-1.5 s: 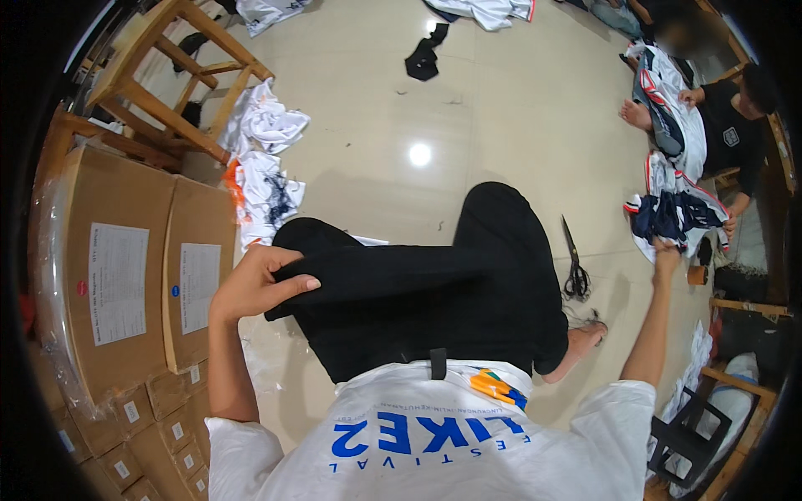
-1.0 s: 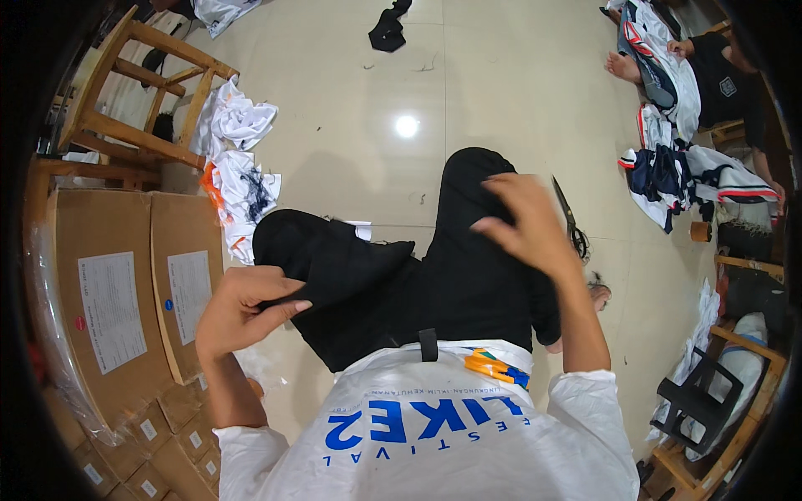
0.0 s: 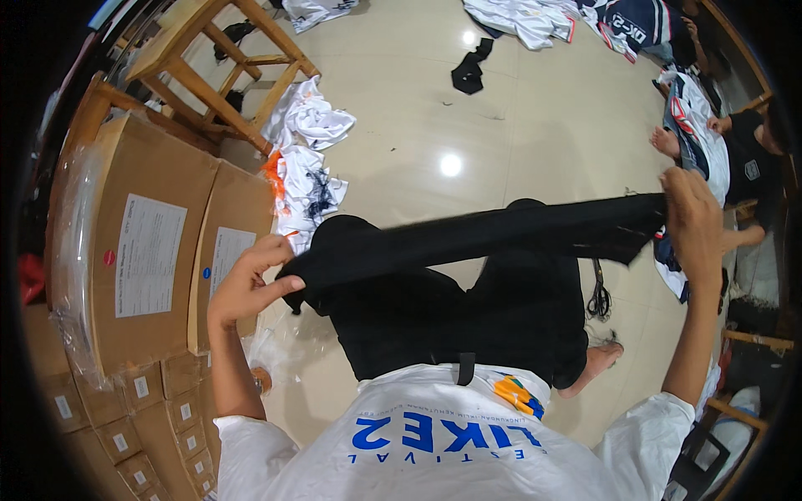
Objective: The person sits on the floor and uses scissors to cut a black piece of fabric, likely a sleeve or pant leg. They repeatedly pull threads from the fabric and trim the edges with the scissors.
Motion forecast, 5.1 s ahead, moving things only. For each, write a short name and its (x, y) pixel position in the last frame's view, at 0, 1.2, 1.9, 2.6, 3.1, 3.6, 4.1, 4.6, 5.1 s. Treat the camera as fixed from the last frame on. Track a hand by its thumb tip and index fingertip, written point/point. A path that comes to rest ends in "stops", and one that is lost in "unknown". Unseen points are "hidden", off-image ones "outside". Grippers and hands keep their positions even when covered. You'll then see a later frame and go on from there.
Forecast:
long black fabric piece: (470, 238) (415, 304) (433, 321) (464, 316) (442, 340) (419, 337) (442, 335) (417, 338) (421, 337)
left hand: (302, 286)/(292, 272) (268, 267)/(276, 275) (225, 294)/(233, 289) (245, 308)/(247, 312) (215, 307)/(217, 306) (199, 293)/(212, 289) (193, 298)/(205, 295) (211, 307)/(214, 298) (205, 296)/(212, 295)
right hand: (671, 188)/(672, 180) (732, 303)/(734, 299) (606, 329)/(610, 333) (632, 290)/(646, 299) (752, 296)/(748, 303) (706, 271)/(697, 262) (568, 338)/(567, 325) (637, 292)/(628, 305) (598, 331)/(618, 345)

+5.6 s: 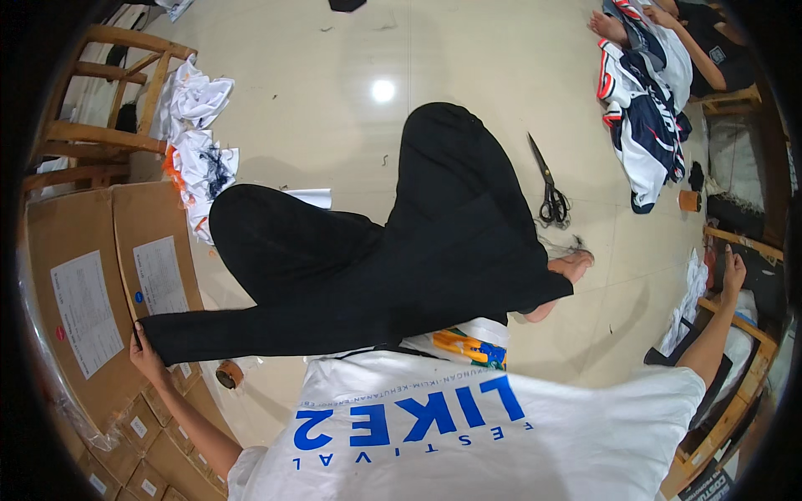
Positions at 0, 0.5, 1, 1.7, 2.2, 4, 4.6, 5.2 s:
long black fabric piece: (370, 307) (355, 292) (362, 289) (377, 304) (343, 297) (306, 273) (313, 284) (291, 295)
left hand: (136, 322)/(146, 322) (145, 329)/(147, 315) (152, 327)/(153, 315) (116, 338)/(120, 331) (104, 340)/(106, 335) (114, 360)/(123, 352) (112, 371)/(118, 362) (101, 358)/(109, 352)
right hand: (724, 239)/(720, 246) (640, 188)/(628, 179) (546, 247)/(545, 251) (716, 202)/(714, 207) (725, 195)/(719, 194) (469, 258)/(470, 236) (570, 174)/(556, 174) (716, 213)/(711, 209)

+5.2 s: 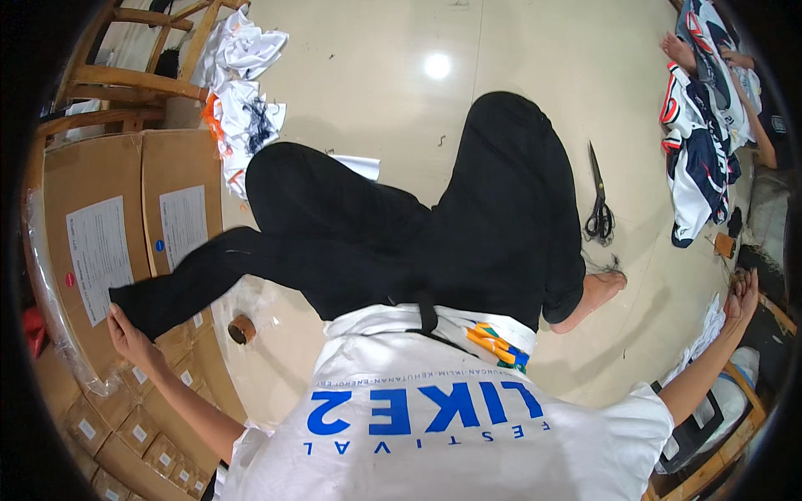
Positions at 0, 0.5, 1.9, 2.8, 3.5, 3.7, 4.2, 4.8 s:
long black fabric piece: (320, 261) (197, 258) (314, 233) (313, 242) (321, 243) (322, 244) (330, 259) (331, 264)
left hand: (112, 305)/(121, 299) (141, 249)/(139, 222) (337, 184)/(311, 148) (349, 210)/(349, 204) (345, 211)/(347, 207) (348, 215)/(350, 211) (349, 237)/(352, 232) (347, 243)/(351, 238)
right hand: (748, 266)/(744, 261) (636, 276)/(641, 257) (380, 187)/(383, 185) (376, 202)/(377, 201) (384, 206)/(380, 208) (379, 207)/(378, 205) (381, 233)/(381, 234) (373, 228)/(376, 234)

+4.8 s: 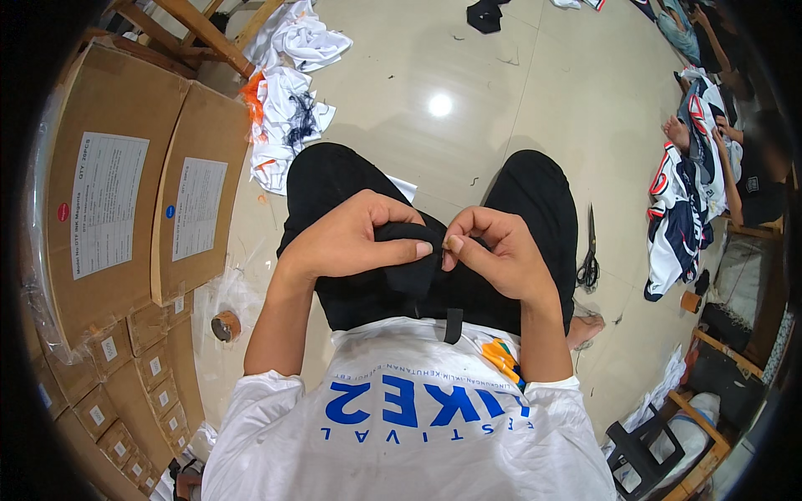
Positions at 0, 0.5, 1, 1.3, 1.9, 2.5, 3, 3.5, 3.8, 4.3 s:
long black fabric piece: (399, 269) (400, 271) (399, 273) (398, 272) (370, 240) (566, 101) (467, 199) (471, 194) (467, 196) (464, 194)
left hand: (424, 252)/(421, 249) (422, 254)/(416, 252) (422, 250)/(413, 250) (425, 250)/(424, 239) (401, 234)/(440, 237) (586, 216)/(570, 188) (477, 223)/(482, 215) (494, 233)/(475, 190) (493, 237)/(475, 195) (490, 239)/(474, 196)
right hand: (449, 243)/(446, 250) (441, 254)/(439, 256) (441, 253)/(440, 257) (448, 248)/(446, 255) (452, 229)/(446, 236) (606, 236)/(594, 205) (507, 245)/(500, 246) (501, 254)/(499, 252) stops

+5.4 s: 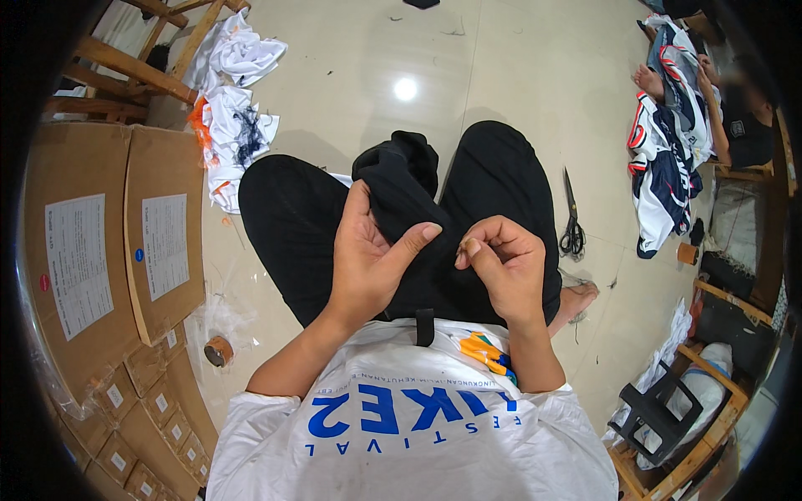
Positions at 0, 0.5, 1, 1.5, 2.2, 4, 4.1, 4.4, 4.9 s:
long black fabric piece: (400, 188) (407, 187) (410, 192) (405, 188) (406, 190) (407, 198) (406, 198) (405, 190) (410, 173)
left hand: (434, 226)/(406, 179) (438, 222)/(412, 181) (436, 227)/(400, 175) (435, 229)/(409, 182) (435, 232)/(411, 193) (427, 229)/(412, 188) (426, 226)/(416, 189) (407, 204)/(425, 191) (389, 180)/(403, 171)
right hand: (470, 243)/(468, 244) (462, 234)/(457, 242) (459, 222)/(458, 228) (449, 227)/(446, 228) (455, 238)/(459, 242) (463, 245)/(456, 248) (468, 252)/(461, 252) (510, 252)/(496, 260) (530, 231)/(518, 231)

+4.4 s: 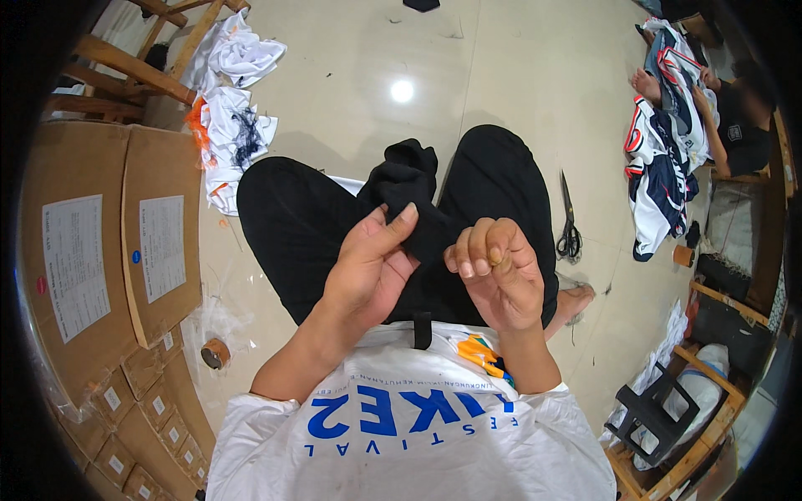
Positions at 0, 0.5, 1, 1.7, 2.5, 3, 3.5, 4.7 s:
long black fabric piece: (406, 194) (411, 177) (398, 156) (378, 161) (390, 150) (358, 141) (373, 147) (381, 148)
left hand: (408, 208)/(425, 195) (389, 184)/(403, 174) (369, 162)/(362, 137) (357, 160)/(370, 156) (435, 178)/(441, 180) (360, 146)/(361, 132) (416, 172)/(385, 148) (438, 202)/(393, 154)
right hand: (511, 256)/(496, 264) (531, 237)/(519, 236) (574, 205)/(558, 207) (579, 217)/(564, 219) (561, 207)/(544, 213) (571, 214)/(562, 221) (443, 205)/(445, 201) (450, 210)/(453, 201)

